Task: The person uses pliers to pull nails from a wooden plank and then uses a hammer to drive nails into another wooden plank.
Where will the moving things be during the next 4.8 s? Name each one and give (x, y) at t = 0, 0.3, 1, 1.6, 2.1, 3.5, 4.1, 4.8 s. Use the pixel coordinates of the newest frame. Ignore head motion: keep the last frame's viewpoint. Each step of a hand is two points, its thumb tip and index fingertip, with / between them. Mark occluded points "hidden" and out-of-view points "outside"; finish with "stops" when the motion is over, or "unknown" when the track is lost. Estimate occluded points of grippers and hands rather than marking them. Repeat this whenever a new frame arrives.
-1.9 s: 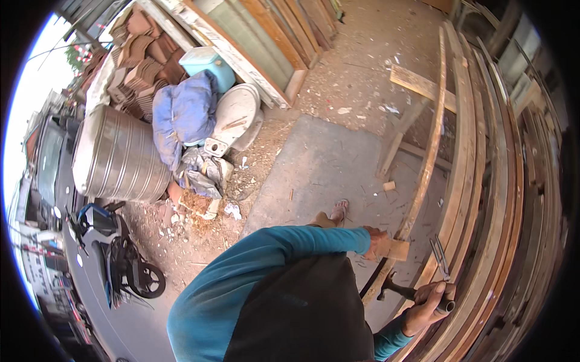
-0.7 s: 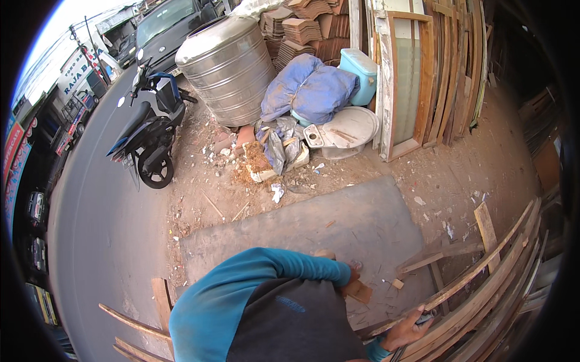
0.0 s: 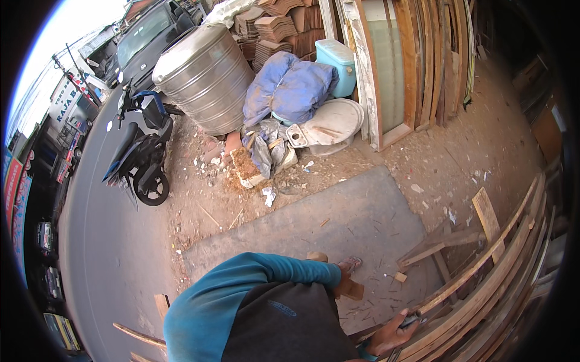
claw hammer: (407, 322) (411, 321) (422, 316) (426, 318) (424, 335) (447, 312) (435, 299) (436, 303)
small wooden block: (352, 290) (352, 289) (357, 289) (360, 291) (354, 298) (387, 315) (387, 313) (380, 314)
long thin brown plank: (426, 303) (426, 303) (426, 303) (426, 303) (426, 303) (426, 303) (426, 303) (391, 309)
left hand: (335, 297)/(346, 287) (337, 296)/(349, 284) (346, 297)/(354, 285) (349, 297)/(355, 287) (345, 306)/(353, 291) (387, 313)/(397, 302) (390, 307)/(399, 299) (434, 297)/(434, 276)
right hand: (408, 310)/(416, 311) (413, 308)/(421, 310) (425, 304)/(428, 307) (429, 307)/(432, 309) (428, 322)/(434, 323) (481, 297)/(471, 300) (475, 274)/(468, 282) (474, 278)/(469, 283)

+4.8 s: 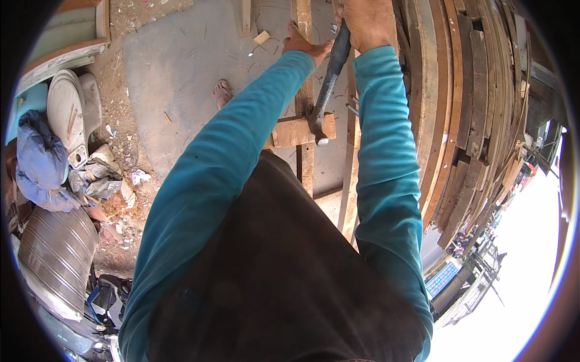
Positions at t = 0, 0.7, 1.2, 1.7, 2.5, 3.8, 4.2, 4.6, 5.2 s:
claw hammer: (332, 77) (379, 140) (380, 168) (377, 205) (371, 290) (348, 91) (354, 135) (381, 189) (430, 256)
small wooden block: (301, 131) (301, 131) (310, 135) (307, 134) (282, 173) (329, 31) (325, 31) (334, 47) (337, 98)
long thin brown plank: (304, 101) (300, 93) (300, 93) (300, 93) (300, 93) (307, 103) (296, 105) (307, 116) (306, 17)
left hand: (325, 45)/(288, 26) (329, 74)/(297, 44) (303, 156)/(301, 130) (292, 160)/(296, 132) (301, 187)/(294, 171) (341, 53)/(324, 30) (348, 52)/(330, 17) (352, 62)/(315, 22) (361, 114)/(358, 84)
right hand: outside (454, 118)/(437, 125) (462, 174)/(442, 180) (436, 230)/(419, 233) (372, 326)/(373, 318) (390, 9)/(385, 30) (411, 63)/(400, 87) (427, 206)/(416, 214) (451, 295)/(441, 283)

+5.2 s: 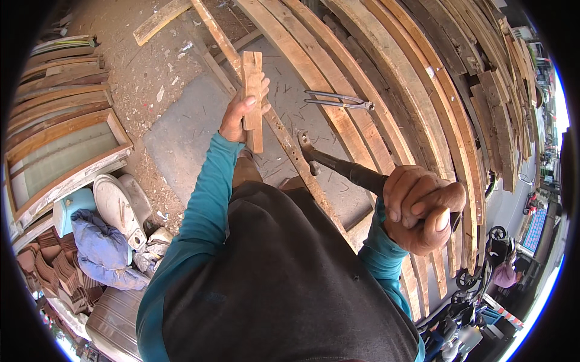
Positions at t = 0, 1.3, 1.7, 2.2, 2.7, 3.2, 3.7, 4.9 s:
claw hammer: (355, 172) (342, 27) (333, 46) (341, 38) stops
small wooden block: (253, 101) (167, 45) outside outside stops
long thin brown plank: (285, 140) (285, 140) (285, 140) (271, 57) (262, 76) (280, 77) (240, 25) (265, 59)
left hand: (252, 99)/(260, 81) (176, 35)/(170, 35) outside outside outside outside outside outside
right hand: (445, 219)/(419, 208) (401, 3)/outside (385, 35)/(373, 41) (350, 100)/(355, 113) (326, 146)/(323, 138) (335, 112)/(323, 123) (312, 123)/(308, 132) (331, 124)/(325, 127)

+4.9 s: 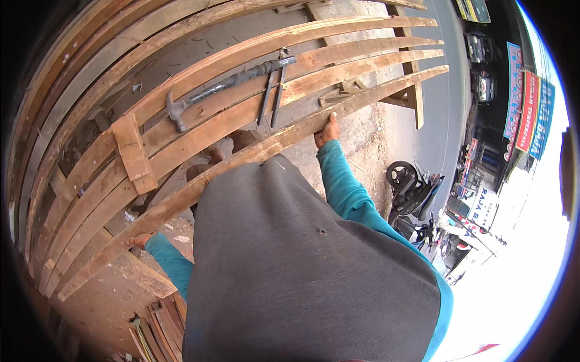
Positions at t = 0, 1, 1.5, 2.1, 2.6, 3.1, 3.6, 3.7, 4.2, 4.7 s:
long thin brown plank: (243, 159) (255, 145) (235, 144) (217, 136) (222, 133) stops
orange plank with white tip: (100, 45) (100, 45) (100, 45) (100, 45) (100, 45) (100, 45) (100, 45) (100, 45) (100, 45) (187, 2)
right hand: (332, 112)/(324, 111) (331, 69)/(318, 74) (328, 59)/(314, 62) (335, 52)/(318, 61) (268, 85)/(277, 75) (273, 100)/(277, 79) (317, 22)/(313, 22) outside outside outside

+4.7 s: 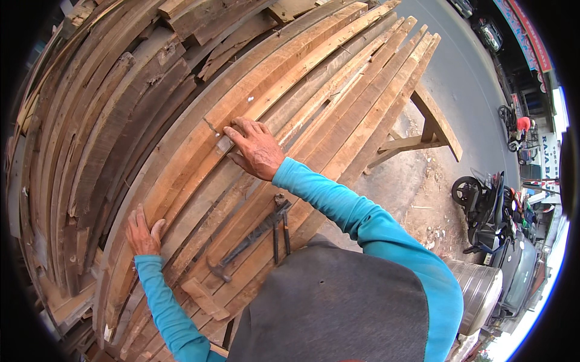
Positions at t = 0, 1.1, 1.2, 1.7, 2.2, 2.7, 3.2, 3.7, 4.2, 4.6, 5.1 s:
orange plank with white tip: (205, 167) (193, 193) (201, 188) (206, 185) (214, 206) (210, 221) (207, 232) (251, 238) (290, 274) (305, 283) (337, 251)
left hand: (159, 222)/(139, 205) (142, 224)/(125, 215) (146, 227)/(126, 216) (171, 242)/(140, 218) (165, 266)/(149, 252) (177, 296)/(153, 286) (195, 344)/(167, 321) (231, 327)/(217, 309) (262, 347)/(247, 331) (293, 339)/(277, 331) (287, 321)/(274, 317)
right hand: (235, 152)/(231, 127) (206, 192)/(187, 178) (211, 190)/(192, 176) (211, 173)/(199, 163) (216, 213)/(193, 202) (232, 272)/(206, 260) (260, 345)/(233, 342) (302, 308)/(291, 300) (321, 311)/(315, 299) (337, 303)/(332, 292) (363, 307)/(361, 297)

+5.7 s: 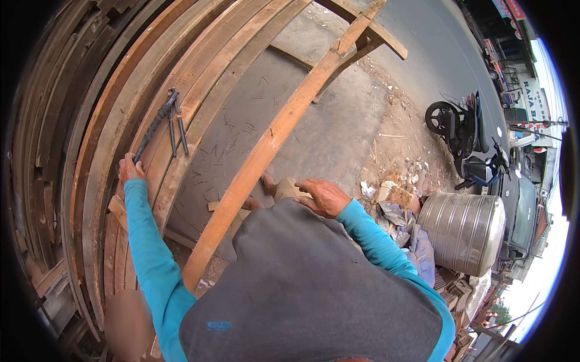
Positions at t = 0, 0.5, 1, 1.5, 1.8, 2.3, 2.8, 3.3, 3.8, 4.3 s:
claw hammer: (152, 129) (265, 166) (392, 119) (494, 53) (395, 50) (444, 20) outside outside (391, 52) (395, 34)
orange plank with white tip: (258, 158) (258, 158) (283, 110) (291, 101) (299, 100) (302, 97) (299, 94) (303, 94) (312, 99) (304, 94)
left hand: (138, 161)/(132, 153) (225, 181)/(230, 163) (388, 107)/(390, 87) (346, 86)/(330, 73) (347, 81)/(332, 67) (349, 81)/(336, 67) (348, 81)/(334, 68) (347, 85)/(333, 73) (349, 82)/(336, 70) (343, 78)/(330, 66)
right hand: (297, 201)/(297, 187) (331, 174)/(334, 140) (414, 136)/(410, 135) (478, 47)/(476, 43) (410, 52)/(412, 53) (431, 31)/(431, 31) (484, 1)/(479, 5) (446, 6)/(445, 8) (408, 52)/(407, 49) (412, 41)/(412, 39)

